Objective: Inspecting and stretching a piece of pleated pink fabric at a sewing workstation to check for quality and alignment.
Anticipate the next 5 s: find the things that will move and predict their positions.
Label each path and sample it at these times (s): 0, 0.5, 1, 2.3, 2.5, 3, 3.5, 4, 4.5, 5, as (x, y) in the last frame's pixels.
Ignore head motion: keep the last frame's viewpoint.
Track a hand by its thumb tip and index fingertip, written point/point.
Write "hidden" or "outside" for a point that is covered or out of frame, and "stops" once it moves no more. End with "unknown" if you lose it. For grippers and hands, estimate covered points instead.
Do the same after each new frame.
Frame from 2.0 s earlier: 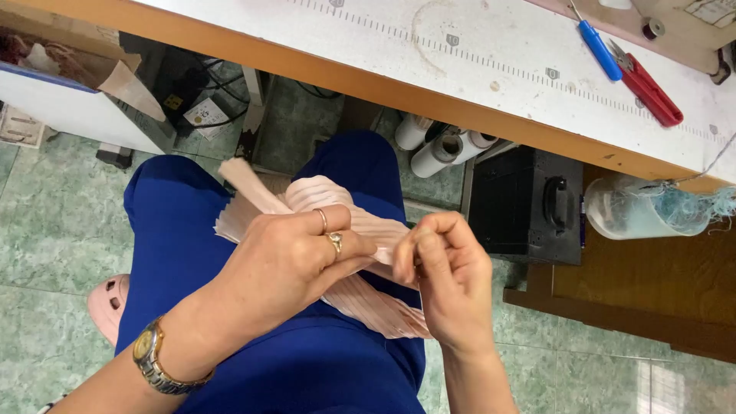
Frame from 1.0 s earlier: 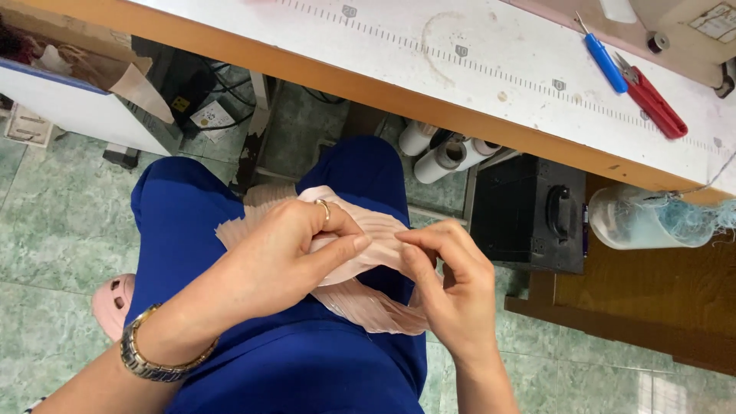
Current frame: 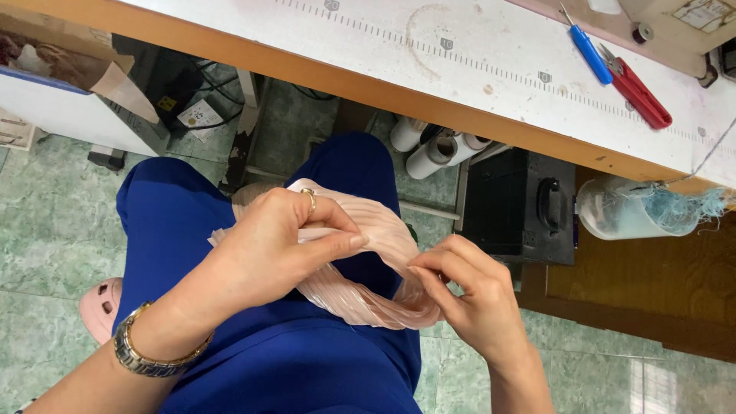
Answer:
pleated pink fabric: (366, 223) (382, 230) (394, 228) (396, 231) (396, 237) (403, 235) (410, 236) (395, 241) (392, 228) (342, 216)
left hand: (360, 239)/(361, 245) (380, 248)/(376, 255) (392, 240)/(384, 268) (384, 256)/(375, 270) (380, 257)/(375, 273) (381, 256)/(426, 254) (406, 257)/(380, 264) (390, 235)/(362, 245) (342, 230)/(341, 247) (347, 232)/(354, 251)
right hand: (415, 269)/(412, 268) (411, 253)/(410, 246) (408, 255)/(403, 267) (405, 257)/(405, 267) (427, 255)/(431, 262) (441, 250)/(434, 251) (441, 251)/(439, 256) (378, 321)/(403, 304) (545, 285)/(537, 270) (379, 250)/(384, 231)

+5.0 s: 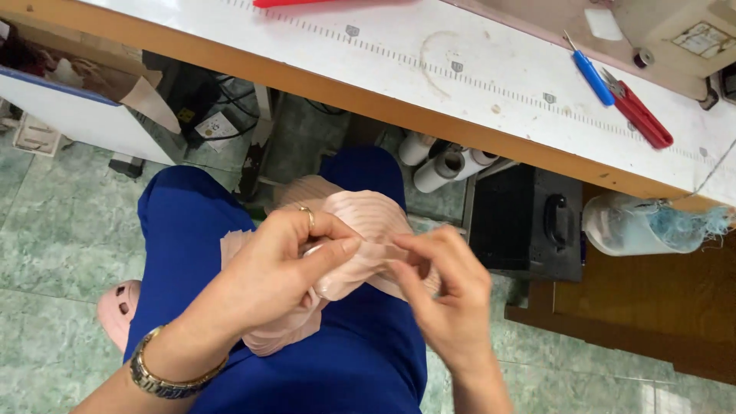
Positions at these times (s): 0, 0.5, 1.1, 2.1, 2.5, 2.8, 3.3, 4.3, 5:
pleated pink fabric: (354, 225) (358, 230) (356, 233) (361, 216) (361, 215) (346, 214) (344, 217) (335, 218) (339, 220)
left hand: (359, 241)/(365, 260) (349, 239)/(355, 256) (356, 256)/(354, 261) (360, 246)/(366, 248) (371, 250)/(361, 267) (372, 258)/(363, 275) (372, 271)/(326, 289) (363, 275)/(329, 288) (365, 290)/(361, 294)
right hand: (389, 259)/(394, 241) (443, 237)/(440, 247) (414, 255)/(411, 257) (407, 249)/(404, 243) (390, 261)/(380, 255) (382, 263)/(376, 266) (387, 284)/(383, 281) (387, 279)/(387, 283) (432, 270)/(424, 251)

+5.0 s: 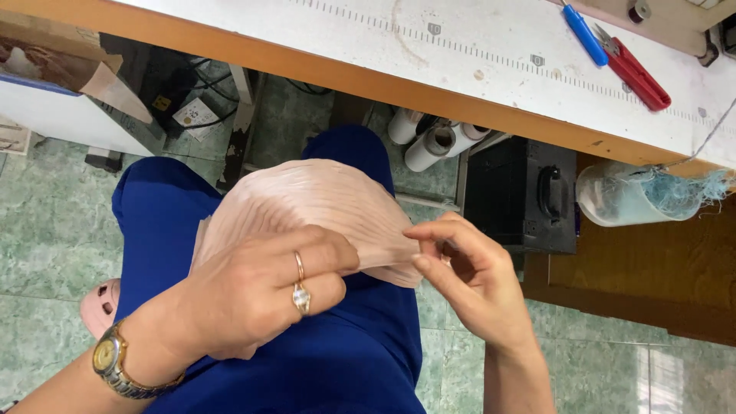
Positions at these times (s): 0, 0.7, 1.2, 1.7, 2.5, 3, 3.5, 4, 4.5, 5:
pleated pink fabric: (308, 209) (303, 208) (296, 196) (296, 206) (302, 190) (309, 183) (311, 172) (325, 217) (321, 254) (328, 253)
left hand: (337, 285)/(335, 289) (328, 281)/(338, 275) (337, 242)/(331, 248) (351, 281)/(335, 284) (369, 259)/(359, 255) (370, 244)/(366, 237) (359, 220)/(361, 223) (318, 198)/(314, 194) (340, 214)/(342, 239) (340, 214)/(347, 238)
right hand: (413, 257)/(405, 237) (397, 245)/(400, 248) (386, 238)/(381, 250) (349, 258)/(344, 254) (388, 239)/(376, 227) (383, 234)/(383, 237) (410, 226)/(416, 235) (432, 205)/(434, 216) (363, 237)/(364, 225) (433, 213)/(428, 223)

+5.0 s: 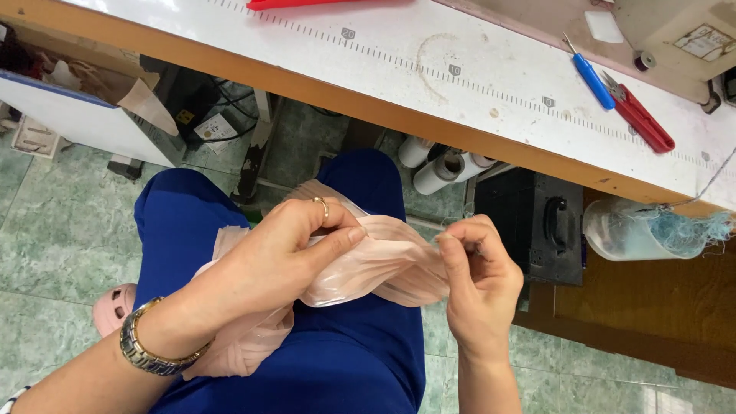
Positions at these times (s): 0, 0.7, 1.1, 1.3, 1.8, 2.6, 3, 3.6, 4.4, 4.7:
pleated pink fabric: (345, 267) (353, 235) (352, 242) (369, 222) (321, 197) (361, 222) (358, 264) (360, 251) (360, 199) (329, 232)
left hand: (360, 231)/(364, 254) (357, 217)/(351, 219) (372, 242)/(356, 243) (373, 243)/(366, 247) (376, 248)/(354, 260) (357, 224)/(342, 233) (373, 237)/(356, 265) (396, 260)/(391, 269) (391, 126)/(390, 137) (101, 67)/(100, 44)
right hand: (446, 235)/(441, 245) (428, 251)/(428, 246) (408, 250)/(405, 252) (413, 250)/(406, 243) (396, 249)/(394, 258) (428, 257)/(435, 252) (402, 258)/(401, 255) (474, 247)/(463, 256) (433, 222)/(422, 194) (577, 326)/(546, 288)

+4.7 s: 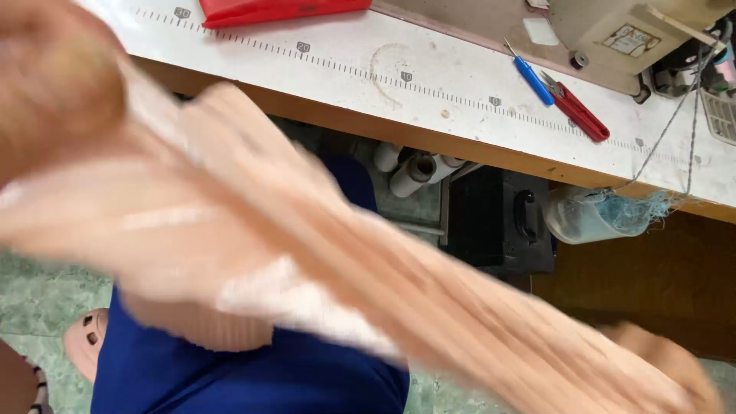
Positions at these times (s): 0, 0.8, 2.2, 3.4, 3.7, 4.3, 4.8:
pleated pink fabric: (299, 236) (302, 239) (263, 296) (253, 295) (248, 257) (256, 277) (250, 279)
left hand: (58, 87)/(57, 64) (340, 246)/(334, 243) (265, 247)/(270, 272) (285, 239)/(295, 258) (284, 238)/(295, 258) (278, 229)/(293, 239) (281, 238)/(263, 243)
right hand: (538, 307)/(510, 275) (367, 236)/(367, 245) (380, 225)/(378, 234) (314, 246)/(313, 236) (316, 237)/(314, 251) (353, 233)/(355, 250) (318, 235)/(322, 244)

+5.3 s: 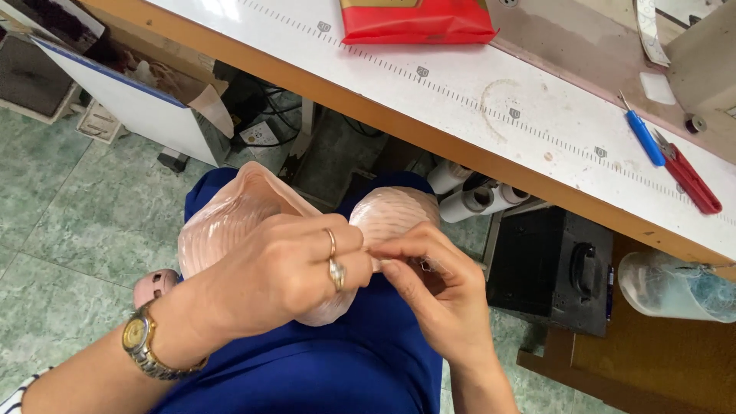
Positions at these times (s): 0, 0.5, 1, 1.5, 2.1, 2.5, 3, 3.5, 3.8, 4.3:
pleated pink fabric: (282, 207) (285, 208) (289, 208) (372, 231) (372, 225) (347, 235) (338, 258) (336, 260) (329, 250) (319, 273)
left hand: (367, 253)/(344, 280) (352, 264)/(312, 292) (361, 264)/(320, 292) (355, 267)/(332, 274) (381, 273)/(394, 254) (369, 235)/(361, 238) (375, 253)/(381, 271) (378, 257)/(376, 280) (365, 244)/(366, 269) (363, 229)/(361, 253)
right hand: (382, 262)/(373, 256) (419, 251)/(416, 267) (384, 281)/(380, 284) (419, 258)/(419, 261) (428, 259)/(428, 267) (413, 259)/(423, 242) (391, 268)/(388, 259) (393, 266)/(386, 264) (456, 258)/(453, 261) (401, 258)/(404, 259)

